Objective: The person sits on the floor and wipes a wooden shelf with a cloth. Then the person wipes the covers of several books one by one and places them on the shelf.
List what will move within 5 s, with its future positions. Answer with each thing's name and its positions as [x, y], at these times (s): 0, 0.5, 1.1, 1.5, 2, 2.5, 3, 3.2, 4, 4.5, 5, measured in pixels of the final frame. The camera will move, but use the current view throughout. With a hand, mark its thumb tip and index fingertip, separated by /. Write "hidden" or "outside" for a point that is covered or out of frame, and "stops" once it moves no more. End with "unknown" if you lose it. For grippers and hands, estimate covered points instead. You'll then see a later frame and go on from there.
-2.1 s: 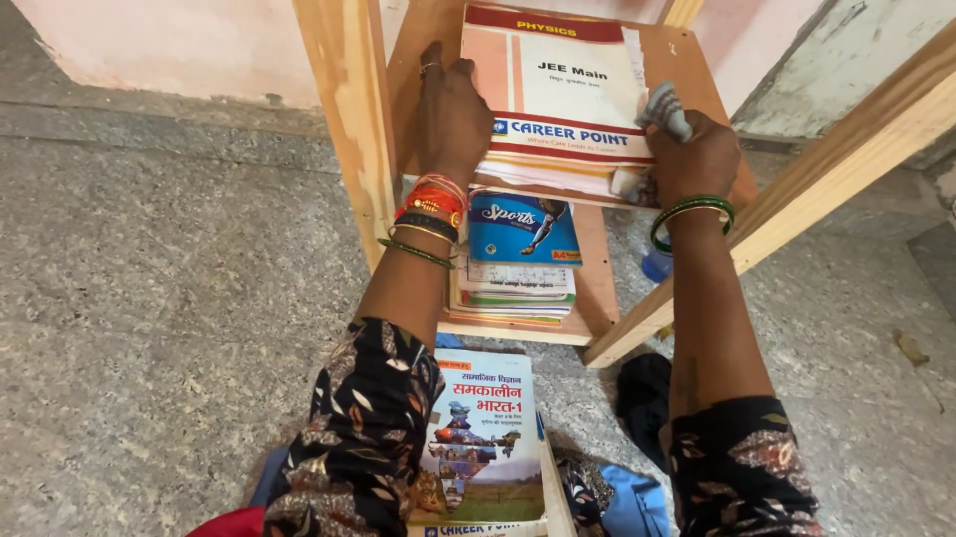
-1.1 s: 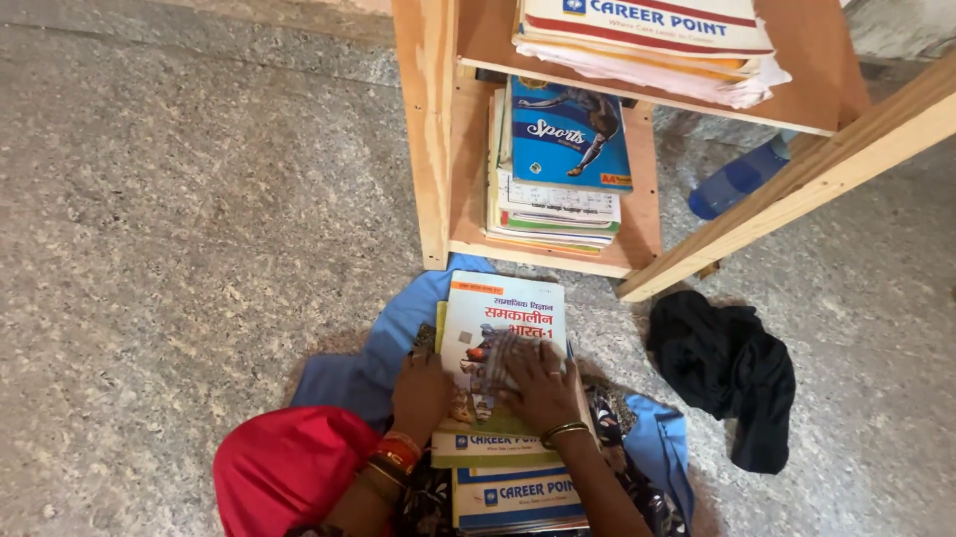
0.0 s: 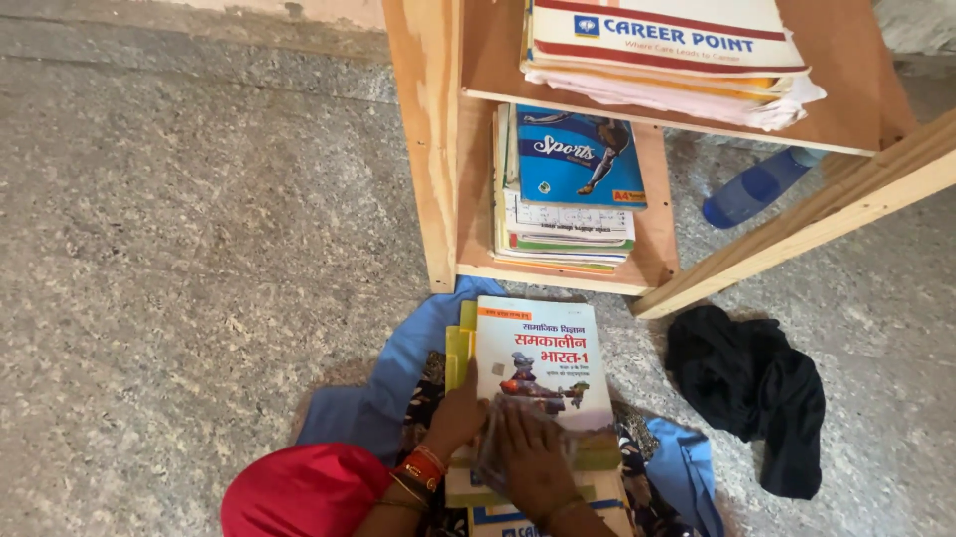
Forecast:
grey checked cloth: [515, 433] [534, 393] [573, 335] [547, 327] [517, 361] [511, 392] [569, 352] [523, 406] [495, 314] [539, 401] [536, 406]
Hindi textbook with light blue back cover: [544, 383] [544, 380] [534, 375] [537, 374] [543, 372] [542, 372] [538, 371] [546, 376] [540, 376] [539, 376] [548, 364]
left hand: [484, 400]/[468, 355] [479, 399]/[470, 355] [478, 395]/[471, 349] [479, 395]/[476, 351] [479, 391]/[476, 349] [482, 370]/[478, 354] [486, 393]/[480, 349] [486, 391]/[482, 346] [485, 379]/[479, 351] [483, 387]/[483, 347] [487, 369]/[489, 347]
right hand: [505, 440]/[507, 394] [515, 400]/[529, 358] [558, 350]/[572, 326] [530, 356]/[537, 320] [510, 395]/[516, 348] [499, 416]/[514, 372] [547, 369]/[566, 328] [508, 431]/[516, 376] [491, 338]/[489, 306] [516, 430]/[544, 377] [538, 410]/[533, 378]

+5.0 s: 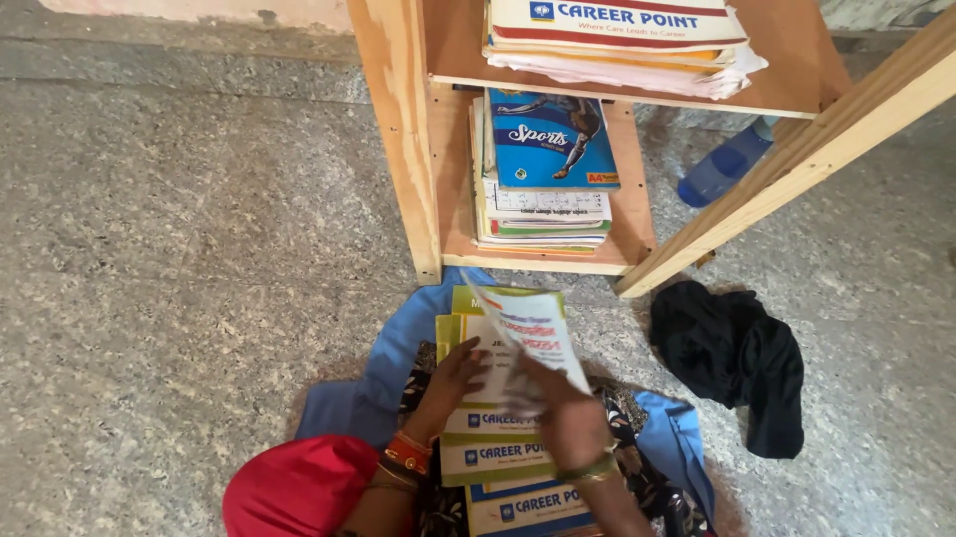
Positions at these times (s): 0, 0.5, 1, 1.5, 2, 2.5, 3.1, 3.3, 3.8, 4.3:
grey checked cloth: [526, 388] [648, 389] [538, 329] [494, 377] [485, 389] [494, 394] [499, 358] [500, 411] [568, 326] [544, 340]
Hindi textbook with light blue back cover: [530, 343] [526, 382] [526, 381] [529, 378] [532, 385] [534, 382] [536, 380] [537, 378] [528, 375] [530, 375]
left hand: [478, 357]/[479, 337] [473, 367]/[462, 325] [469, 371]/[463, 327] [465, 368]/[463, 331] [468, 363]/[465, 341] [471, 359]/[468, 344] [465, 354]/[447, 333] [468, 362]/[462, 339] [472, 374]/[464, 340] [473, 375]/[464, 340]
right hand: [528, 392]/[522, 361] [645, 409]/[649, 367] [526, 372]/[506, 342] [492, 411]/[481, 379] [472, 419]/[469, 375] [494, 436]/[482, 389] [485, 407]/[474, 371] [497, 452]/[479, 414] [535, 354]/[533, 321] [521, 382]/[524, 342]

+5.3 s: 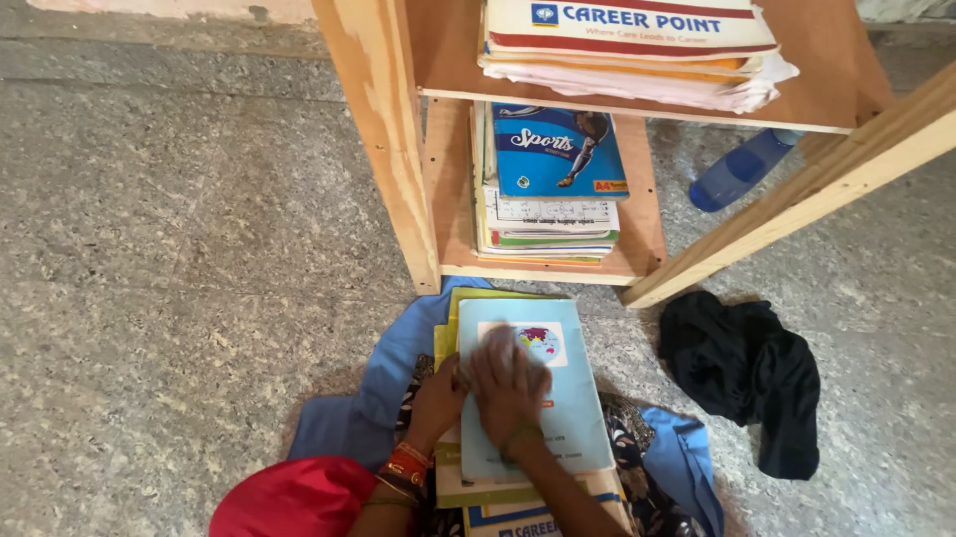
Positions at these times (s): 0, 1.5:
grey checked cloth: [505, 355] [574, 332]
right hand: [478, 389]/[478, 351] [543, 358]/[551, 326]

